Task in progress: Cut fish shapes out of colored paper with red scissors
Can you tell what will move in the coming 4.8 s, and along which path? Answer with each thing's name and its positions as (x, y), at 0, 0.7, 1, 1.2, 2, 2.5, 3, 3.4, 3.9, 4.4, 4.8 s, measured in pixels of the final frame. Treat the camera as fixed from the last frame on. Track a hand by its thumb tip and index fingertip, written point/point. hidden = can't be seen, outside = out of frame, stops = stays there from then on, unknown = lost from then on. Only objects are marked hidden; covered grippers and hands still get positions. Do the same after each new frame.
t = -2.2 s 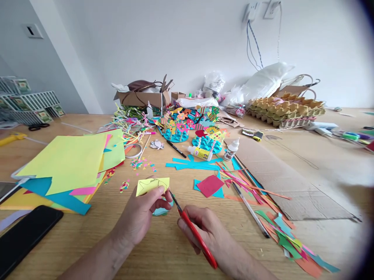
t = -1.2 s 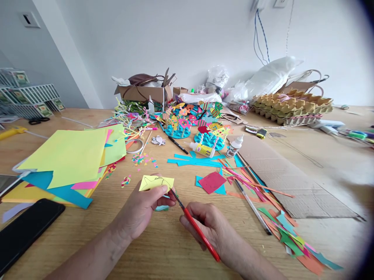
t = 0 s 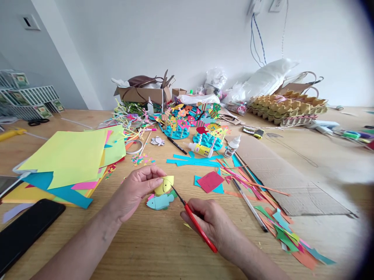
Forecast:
red-handled scissors: (193, 218) (195, 218) (196, 218) (196, 218) (196, 218) (194, 219) (195, 219) (195, 219) (195, 223) (219, 272) (235, 248)
yellow paper with fish drawing: (164, 185) (160, 197) (159, 197) (161, 198) (162, 198) (166, 201) (168, 203) (168, 203) (168, 204) (188, 241) (184, 241)
left hand: (166, 179)/(166, 177) (172, 187)/(166, 192) (172, 188)/(166, 193) (173, 189)/(167, 194) (172, 187)/(168, 192) (173, 190)/(168, 196) (174, 191)/(168, 199) (174, 189)/(169, 197) (175, 190)/(170, 198) (199, 226)/(190, 235) (201, 233)/(187, 232)
right hand: (181, 211)/(198, 224) (183, 215)/(195, 227) (183, 215)/(195, 226) (184, 215)/(196, 227) (182, 214)/(193, 225) (177, 210)/(189, 228) (177, 210)/(190, 231) (178, 209)/(191, 231) (177, 210)/(187, 233) (204, 257)/outside (211, 255)/(227, 263)

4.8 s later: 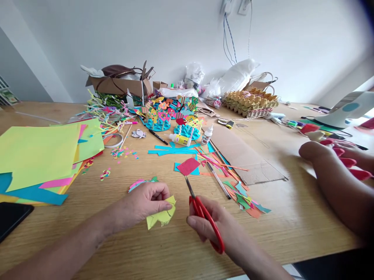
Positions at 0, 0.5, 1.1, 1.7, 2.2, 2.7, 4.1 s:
red-handled scissors: (202, 210) (187, 176) (185, 201) (182, 224) (182, 224) (184, 223) (187, 225)
yellow paper with fish drawing: (162, 213) (161, 191) (149, 180) (153, 181) (154, 182) (155, 182) (158, 183)
left hand: (176, 205)/(165, 207) (158, 178)/(163, 178) (161, 185)/(155, 200) (167, 184)/(168, 199) (168, 185)/(170, 197) (170, 186)/(173, 199) (173, 190)/(175, 197)
right hand: (183, 218)/(196, 222) (174, 185)/(179, 183) (170, 194)/(177, 208) (167, 211)/(176, 229) (167, 208)/(176, 228) (168, 211)/(180, 228) (170, 212)/(179, 231)

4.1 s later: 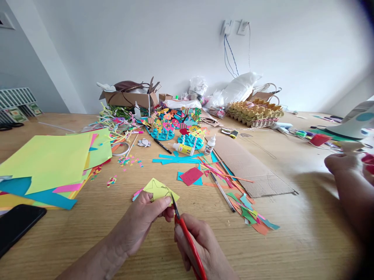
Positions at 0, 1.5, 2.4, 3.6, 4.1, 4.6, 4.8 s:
yellow paper with fish drawing: (161, 191) (162, 192) (163, 194) (168, 197) (167, 199) (167, 201) (167, 203)
left hand: (175, 198)/(176, 205) (171, 196)/(172, 207) (174, 198)/(174, 205) (178, 200)/(179, 209) (177, 198)/(175, 206) (178, 203)/(178, 210) (176, 206)/(179, 212)
right hand: (171, 220)/(180, 242) (174, 224)/(182, 244) (173, 222)/(181, 244) (180, 224)/(182, 246) (179, 227)/(186, 251) (177, 228)/(187, 252) (175, 231)/(188, 252)

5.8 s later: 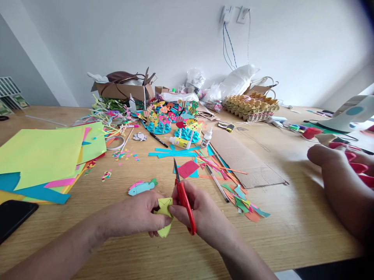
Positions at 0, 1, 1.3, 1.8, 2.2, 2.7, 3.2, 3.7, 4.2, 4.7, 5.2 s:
red-handled scissors: (183, 198) (187, 227) (187, 226) (187, 226) (188, 227) (191, 230) (197, 235) stops
yellow paper with fish drawing: (164, 215) (161, 184) (161, 184) (163, 185) (163, 186) (163, 188) (168, 191) (170, 190) (170, 191) (170, 191) (170, 188)
left hand: (170, 221)/(166, 233) (168, 187)/(171, 191) (169, 189)/(171, 194) (171, 188)/(173, 193) (170, 189)/(173, 194) (169, 194)/(169, 199) (170, 196)/(164, 199) (171, 195)/(164, 200) (171, 196)/(163, 202) (172, 196)/(163, 201) (170, 195)/(169, 201)
right hand: (170, 210)/(177, 202) (176, 223)/(189, 241) (177, 222)/(186, 239) (173, 219)/(185, 237) (173, 220)/(187, 236) (179, 224)/(196, 239) (185, 229)/(201, 244) (184, 229)/(200, 245) (184, 228)/(201, 245) (185, 228)/(201, 245) (185, 227)/(201, 242)

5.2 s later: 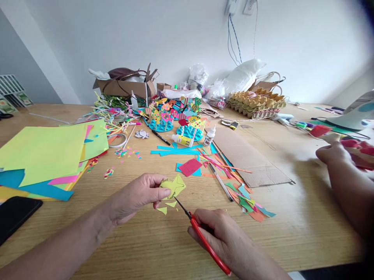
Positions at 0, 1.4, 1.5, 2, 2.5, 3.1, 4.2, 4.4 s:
yellow paper with fish drawing: (173, 187) (170, 198) (170, 198) (170, 194) (171, 194) (173, 196) stops
left hand: (173, 193)/(172, 199) (179, 201)/(175, 205) (179, 202)/(174, 206) (178, 193)/(173, 196) (179, 193)/(171, 200) (182, 195)/(171, 201) stops
right hand: (188, 226)/(204, 242) (189, 225)/(195, 246) (189, 227)/(194, 248) (187, 218)/(187, 240) (187, 222)/(191, 242) (182, 219)/(189, 240) (188, 221)/(192, 244) (187, 219)/(191, 243)

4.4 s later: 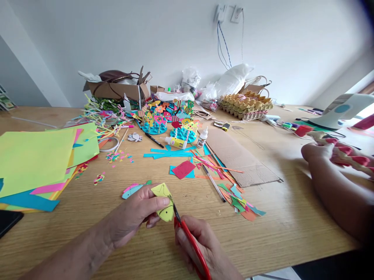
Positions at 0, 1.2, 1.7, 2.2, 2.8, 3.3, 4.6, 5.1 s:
red-handled scissors: (189, 236) (190, 241) (190, 242) (189, 244) (192, 237) (191, 240) (191, 238) (190, 236)
yellow paper with fish drawing: (164, 201) (160, 209) (158, 209) (157, 210) (161, 202) (160, 204) (161, 202) (166, 199)
left hand: (172, 200)/(164, 209) (169, 210)/(160, 217) (165, 215)/(156, 217) (163, 214)/(156, 217) (167, 204)/(162, 210) (165, 209)/(161, 214) (170, 200)/(162, 210) (172, 195)/(169, 205)
right hand: (177, 224)/(184, 248) (177, 237)/(194, 251) (178, 239)/(195, 253) (175, 239)/(194, 250) (178, 232)/(197, 244) (178, 236)/(195, 249) (179, 233)/(194, 246) (175, 226)/(185, 247)

